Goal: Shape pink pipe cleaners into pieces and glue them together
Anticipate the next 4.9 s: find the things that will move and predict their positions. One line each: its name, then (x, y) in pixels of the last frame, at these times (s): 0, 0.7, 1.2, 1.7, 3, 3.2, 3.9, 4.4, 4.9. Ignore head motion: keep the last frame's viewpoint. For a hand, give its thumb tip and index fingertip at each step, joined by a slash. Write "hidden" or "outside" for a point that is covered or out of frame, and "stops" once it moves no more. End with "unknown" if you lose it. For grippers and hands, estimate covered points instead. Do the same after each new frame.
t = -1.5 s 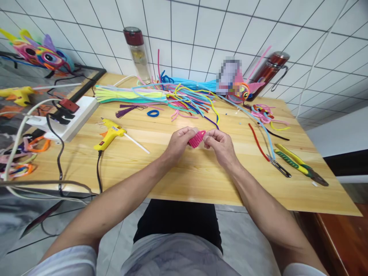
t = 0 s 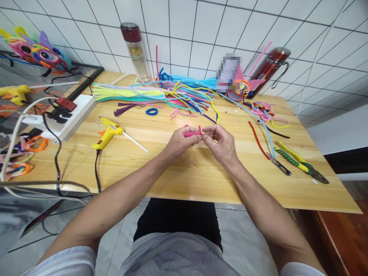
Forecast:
pink pipe cleaner triangle piece: (194, 134) (195, 139) (188, 131) (189, 132) (196, 137) (195, 136) (197, 140) stops
left hand: (204, 137)/(199, 137) (206, 141)/(201, 142) (197, 131)/(195, 131) (199, 131)/(197, 131) (200, 128)/(197, 131) (197, 123)/(197, 130) (204, 130)/(198, 136) (204, 130)/(200, 139) (206, 133)/(204, 140)
right hand: (202, 136)/(202, 133) (203, 134)/(204, 137) (201, 134)/(202, 137) (199, 136)/(201, 140) (202, 135)/(204, 136) (204, 135)/(206, 136) (203, 137)/(204, 137) (202, 136)/(202, 136) (202, 135)/(204, 133)

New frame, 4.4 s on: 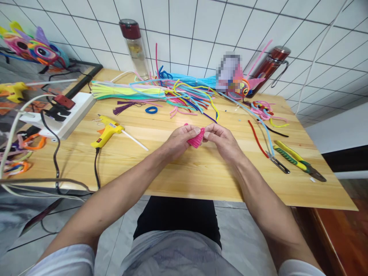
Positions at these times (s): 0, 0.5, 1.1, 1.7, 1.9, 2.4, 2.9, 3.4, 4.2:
pink pipe cleaner triangle piece: (197, 139) (197, 140) (202, 139) (201, 141) (201, 140) (199, 138) (199, 140) (203, 135) (196, 140)
left hand: (204, 128)/(201, 137) (206, 132)/(204, 139) (206, 130)/(201, 135) (206, 132)/(201, 136) (204, 129)/(201, 134) (203, 127)/(199, 135) (205, 132)/(199, 135) (207, 132)/(202, 129) (203, 130)/(197, 135)

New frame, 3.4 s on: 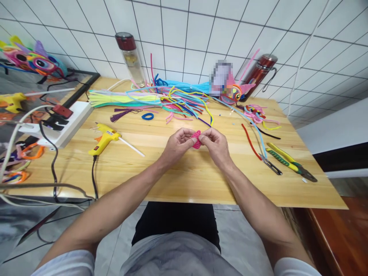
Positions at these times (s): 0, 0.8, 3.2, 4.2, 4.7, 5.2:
pink pipe cleaner triangle piece: (197, 141) (190, 145) (180, 138) (183, 131) (182, 135) (186, 138)
pink pipe cleaner triangle piece: (181, 132) (181, 132) (181, 132) (197, 131) (195, 133) (190, 137)
left hand: (200, 138)/(195, 135) (196, 136)/(191, 141) (181, 124)/(182, 133) (182, 134)/(180, 133) (177, 137)/(181, 138) (188, 143)/(189, 136)
right hand: (198, 137)/(201, 140) (194, 141)/(195, 144) (206, 129)/(211, 141) (197, 136)/(197, 135) (197, 136)/(200, 140) (194, 140)/(192, 142)

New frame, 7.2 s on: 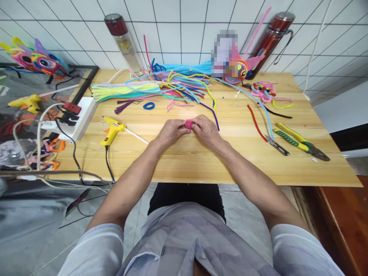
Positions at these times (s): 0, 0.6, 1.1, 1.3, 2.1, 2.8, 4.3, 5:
pink pipe cleaner triangle piece: (188, 124) (189, 123) (187, 117) (187, 117) (191, 122) (189, 120) (188, 122) (181, 117)
pink pipe cleaner triangle piece: (190, 124) (190, 123) (189, 116) (189, 116) (192, 122) (190, 120) (195, 120) (194, 120)
left hand: (190, 131)/(188, 132) (190, 129)/(187, 129) (190, 121)/(186, 121) (191, 121)/(187, 122) (191, 119)/(192, 119) (189, 122)/(188, 119) (188, 128)/(188, 123) (182, 120)/(181, 120)
right hand: (193, 125)/(186, 124) (192, 125)/(189, 126) (195, 119)/(191, 116) (194, 120)/(191, 117) (194, 123)/(192, 118) (193, 124)/(193, 122) (197, 123)/(195, 123) (197, 121)/(196, 121)

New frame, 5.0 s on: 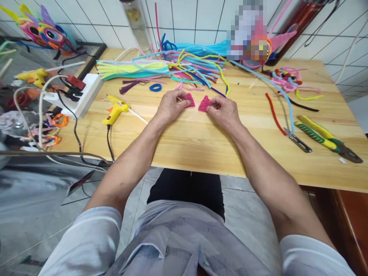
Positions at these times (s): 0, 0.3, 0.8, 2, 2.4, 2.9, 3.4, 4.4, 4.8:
pink pipe cleaner triangle piece: (189, 100) (191, 103) (193, 104) (192, 103) (190, 97) (190, 97) (196, 101) (199, 104) (197, 101)
left hand: (191, 104)/(189, 104) (191, 108)/(187, 109) (190, 111)/(186, 110) (188, 106)/(187, 108) (188, 100)/(187, 101) (188, 100)/(187, 101) (195, 103)/(191, 104) (201, 104)/(198, 107) (196, 102)/(193, 102)
right hand: (207, 106)/(206, 107) (207, 106)/(206, 108) (207, 108)/(207, 109) (209, 101)/(210, 105) (209, 100)/(210, 104) (210, 96)/(210, 97) (205, 102)/(206, 99) (201, 103)/(203, 101) (208, 100)/(210, 97)

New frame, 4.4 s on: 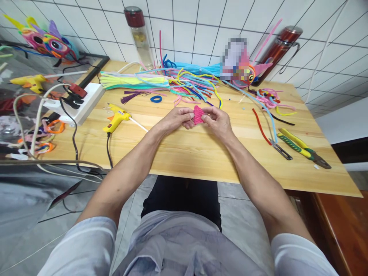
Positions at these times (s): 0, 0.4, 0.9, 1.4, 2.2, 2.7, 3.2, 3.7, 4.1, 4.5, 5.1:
left hand: (198, 117)/(195, 119) (194, 114)/(191, 115) (200, 118)/(197, 117) (200, 116)/(200, 114) (197, 114)/(198, 105) (195, 114)/(197, 107) (197, 116)/(198, 107) (197, 115)/(198, 105) (195, 113)/(196, 104) (195, 114)/(197, 108) (198, 116)/(199, 113)
right hand: (199, 115)/(200, 113) (205, 113)/(206, 111) (202, 117)/(201, 113) (202, 114)/(201, 113) (204, 113)/(204, 106) (201, 115)/(197, 106) (202, 115)/(198, 107) (205, 115)/(198, 105) (204, 114)/(203, 101) (202, 114)/(199, 109) (200, 115)/(201, 113)

